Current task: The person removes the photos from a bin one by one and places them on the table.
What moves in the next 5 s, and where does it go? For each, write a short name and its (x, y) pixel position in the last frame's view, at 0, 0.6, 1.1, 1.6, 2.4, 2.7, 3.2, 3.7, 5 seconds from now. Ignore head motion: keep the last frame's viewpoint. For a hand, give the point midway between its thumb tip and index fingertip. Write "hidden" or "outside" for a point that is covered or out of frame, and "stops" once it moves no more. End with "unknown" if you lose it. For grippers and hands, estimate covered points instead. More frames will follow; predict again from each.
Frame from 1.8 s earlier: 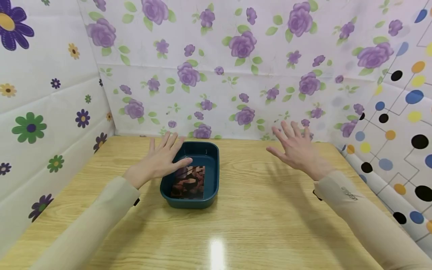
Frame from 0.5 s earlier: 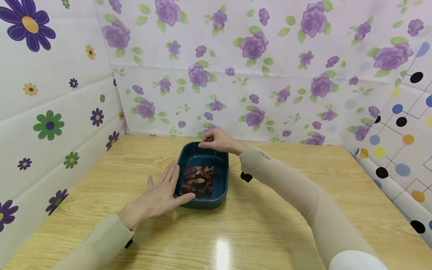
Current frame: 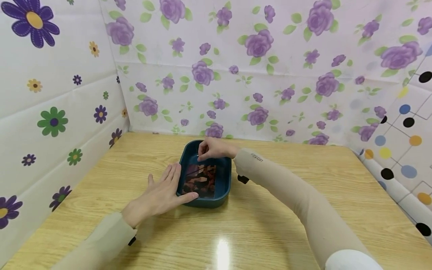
dark reddish-brown color photo: (200, 180) (199, 180) (199, 181) (200, 177) (229, 144) (250, 151) (261, 166) (260, 168) (257, 163)
right hand: (197, 158) (198, 168) (198, 171) (197, 166) (225, 131) (245, 137) (254, 154) (252, 158) (219, 139)

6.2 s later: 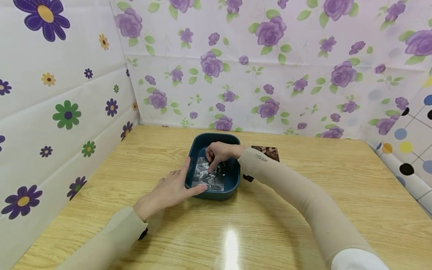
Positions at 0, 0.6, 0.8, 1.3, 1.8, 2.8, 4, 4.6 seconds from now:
black-and-white group scene photo: (209, 175) (209, 172) (208, 169) (224, 140) (272, 142) (300, 164) stops
right hand: (208, 165) (205, 162) (204, 157) (222, 126) (265, 128) (287, 151) (262, 138) (213, 145)

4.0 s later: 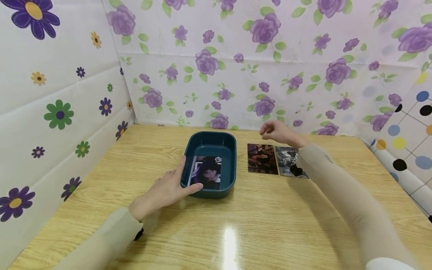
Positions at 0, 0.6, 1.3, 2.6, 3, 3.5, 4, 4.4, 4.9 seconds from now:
dark purple portrait photo: (206, 173) (206, 173) (204, 173) (225, 136) (277, 140) (330, 161) (328, 164) stops
right hand: (257, 136) (209, 144) (206, 163) (227, 124) (275, 127) (322, 147) (319, 150) (317, 153) (282, 137)

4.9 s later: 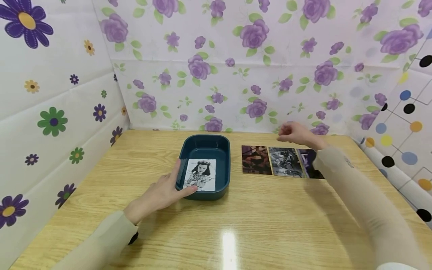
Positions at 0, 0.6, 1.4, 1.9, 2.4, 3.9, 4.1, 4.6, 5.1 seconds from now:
white portrait photo of long-haired woman: (200, 175) (200, 175) (199, 174) (200, 172) (200, 156) hidden (342, 163) (339, 163) (345, 164)
right hand: (274, 138) (210, 145) (197, 165) (198, 164) (200, 145) unknown

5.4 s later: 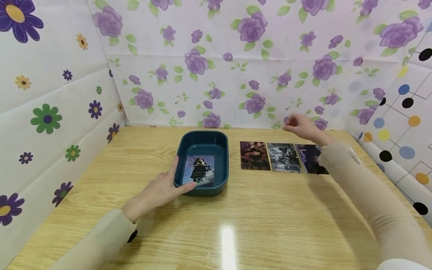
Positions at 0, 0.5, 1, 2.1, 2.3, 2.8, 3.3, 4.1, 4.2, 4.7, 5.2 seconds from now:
blue photo of figure in dark dress: (199, 171) (199, 171) (199, 170) (196, 162) (199, 148) (250, 165) (260, 193) stops
right hand: (280, 128) (218, 135) (197, 153) (194, 152) (200, 139) (246, 151) (253, 177) (230, 156) (221, 150) (199, 157) (198, 163)

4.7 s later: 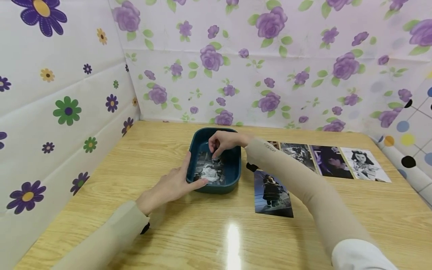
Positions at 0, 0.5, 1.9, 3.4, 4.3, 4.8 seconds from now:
black-and-white photo of figure in white dress: (209, 169) (209, 169) (262, 152) (312, 198) (310, 202) (310, 202)
right hand: (211, 154) (210, 160) (260, 140) (302, 181) (253, 139) (213, 144)

